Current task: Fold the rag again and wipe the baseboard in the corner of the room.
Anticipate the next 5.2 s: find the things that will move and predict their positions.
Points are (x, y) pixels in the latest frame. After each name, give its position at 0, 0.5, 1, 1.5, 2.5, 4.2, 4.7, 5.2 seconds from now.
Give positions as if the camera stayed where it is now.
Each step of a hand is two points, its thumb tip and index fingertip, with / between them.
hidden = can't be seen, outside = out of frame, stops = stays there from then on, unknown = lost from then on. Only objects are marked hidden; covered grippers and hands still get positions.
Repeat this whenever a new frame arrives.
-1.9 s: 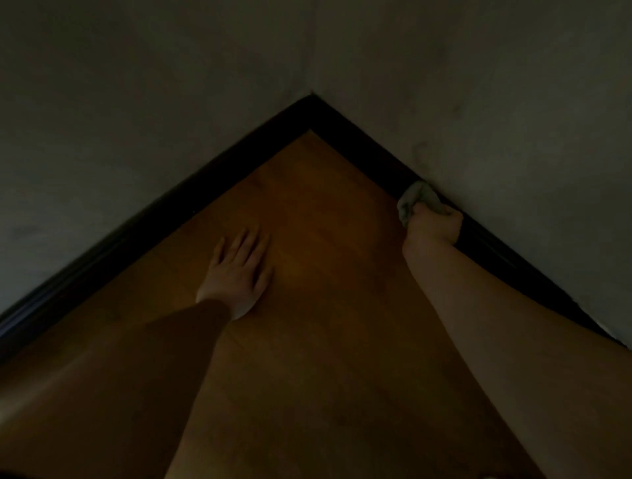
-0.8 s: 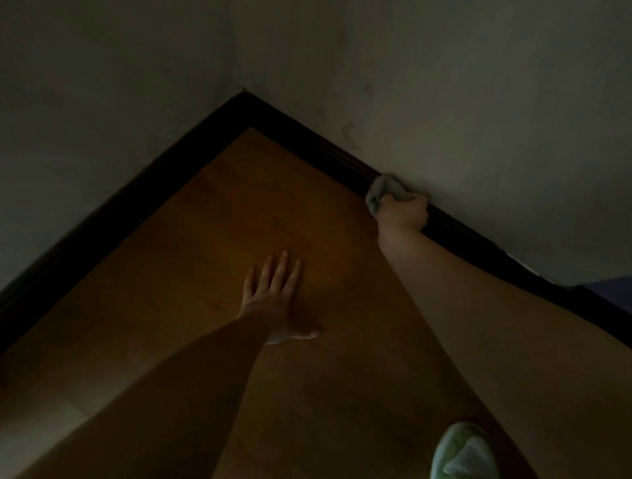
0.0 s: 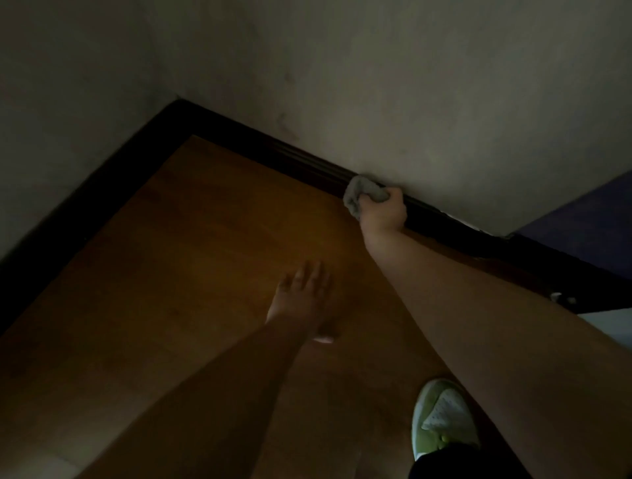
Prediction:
gray rag: (362, 193) (419, 213) (483, 243) (509, 262) (333, 199) hidden (171, 111) (175, 96)
left hand: (330, 337)/(330, 268) (327, 339)/(330, 263) (376, 358)/(394, 283) (372, 356)/(394, 281) (224, 257)/(207, 229) unknown
right hand: (363, 193)/(373, 194) (421, 216)/(432, 215) (485, 245)/(492, 241) (513, 262)/(519, 260) (331, 198)/(342, 192) unknown

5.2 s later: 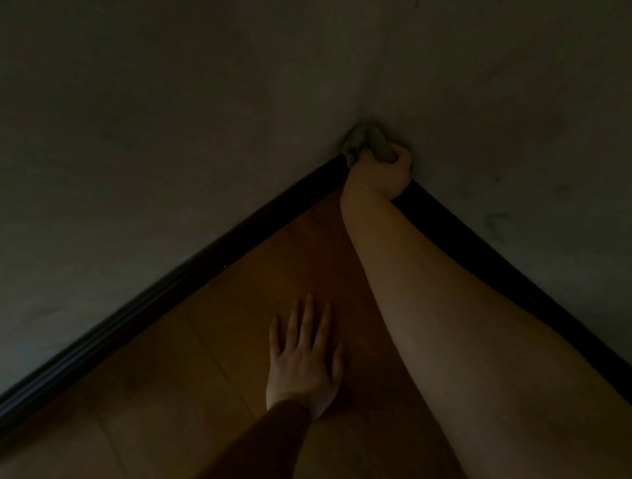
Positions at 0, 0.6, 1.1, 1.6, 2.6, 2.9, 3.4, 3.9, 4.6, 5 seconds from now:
gray rag: (366, 141) (419, 206) (362, 169) (377, 159) (525, 282) (470, 258) (544, 299) outside outside outside
left hand: (340, 342)/(322, 305) (341, 341)/(326, 300) (342, 342)/(325, 303) (340, 341)/(323, 304) (358, 356)/(327, 299) (424, 464)/(407, 355) (422, 459)/(406, 353) (413, 448)/(404, 350) outside outside
right hand: (380, 153)/(382, 151) (417, 210)/(430, 203) (354, 181)/(376, 164) (374, 168)/(387, 156) (513, 289)/(539, 286) (467, 268)/(485, 256) (534, 311)/(557, 303) outside outside outside

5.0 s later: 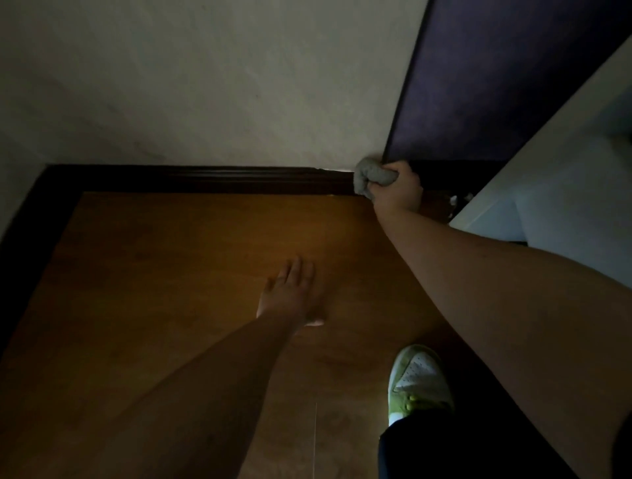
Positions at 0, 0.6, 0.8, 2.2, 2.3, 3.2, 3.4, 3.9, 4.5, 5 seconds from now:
gray rag: (371, 175) (350, 200) (352, 173) (421, 183) (410, 185) (415, 186) (392, 190) (421, 185) (416, 177) (443, 168)
left hand: (324, 318)/(311, 257) (329, 325)/(310, 260) (328, 325)/(310, 259) (361, 327)/(347, 255) stops
right hand: (371, 179)/(379, 169) (349, 209)/(359, 193) (354, 179)/(360, 165) (409, 197)/(438, 179) (405, 197)/(430, 180) (417, 200)/(429, 179) (390, 197)/(395, 179) (416, 191)/(434, 177) (405, 185)/(422, 170) (436, 177)/(456, 163)

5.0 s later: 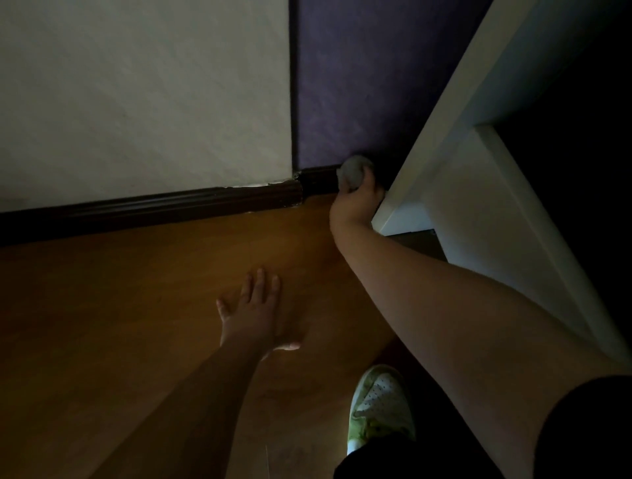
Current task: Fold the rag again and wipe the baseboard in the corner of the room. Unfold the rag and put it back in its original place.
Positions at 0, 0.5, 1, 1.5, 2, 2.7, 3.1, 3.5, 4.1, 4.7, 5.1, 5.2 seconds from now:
gray rag: (353, 171) (334, 169) (306, 181) (293, 226) (410, 160) outside (605, 257) hidden hidden hidden hidden hidden
left hand: (301, 345)/(277, 272) (301, 346)/(278, 272) (300, 345)/(276, 272) (299, 346)/(276, 274) (274, 289)/(277, 269) (521, 71)/(555, 172) (476, 258)/(482, 233) unknown
right hand: (347, 181)/(364, 164) (331, 180)/(340, 163) (300, 204)/(303, 173) (295, 237)/(300, 209) (415, 177)/(391, 102) outside outside/(603, 178) unknown

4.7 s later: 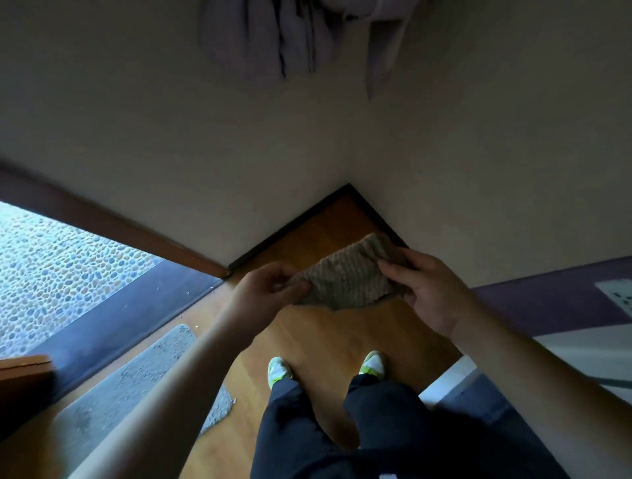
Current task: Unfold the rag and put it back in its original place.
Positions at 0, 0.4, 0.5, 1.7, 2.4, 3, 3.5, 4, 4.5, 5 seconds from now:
gray rag: (346, 276) (297, 305) (265, 315) (47, 457) outside outside outside outside outside hidden
left hand: (304, 285)/(303, 283) (247, 302)/(252, 296) (210, 310)/(216, 302) (5, 475)/(31, 448) outside outside outside outside outside unknown
right hand: (381, 261)/(369, 250) (347, 281)/(335, 260) (316, 290)/(306, 271) (135, 347)/(127, 332) outside outside outside outside outside unknown

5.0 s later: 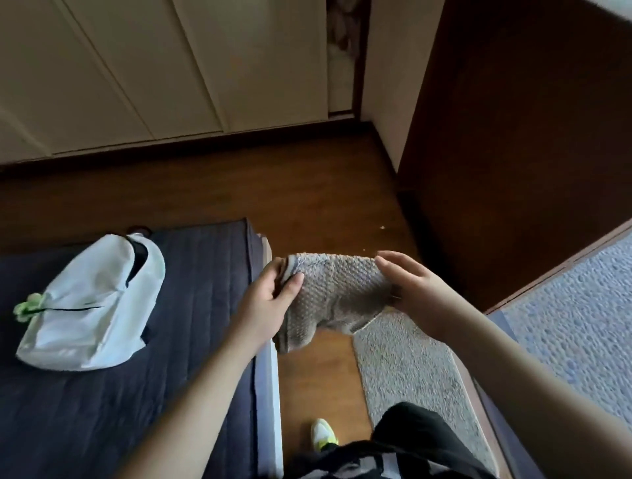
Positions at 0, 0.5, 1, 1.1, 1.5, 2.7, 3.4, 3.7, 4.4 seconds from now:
gray rag: (332, 294) (341, 175) (285, 79) (264, 62) (215, 33) (125, 34) (44, 51) (17, 54) outside
left hand: (303, 273)/(304, 269) (336, 156)/(332, 153) (268, 102)/(266, 99) (242, 78)/(241, 78) (184, 10)/(186, 12) (101, 32)/(88, 25) (41, 47)/(30, 39) (7, 53)/outside outside
right hand: (377, 261)/(369, 261) (346, 157)/(349, 160) (284, 41)/(288, 50) (266, 21)/(270, 34) outside/(225, 11) (133, 17)/(129, 24) (43, 35)/(38, 42) (10, 47)/(1, 47) outside

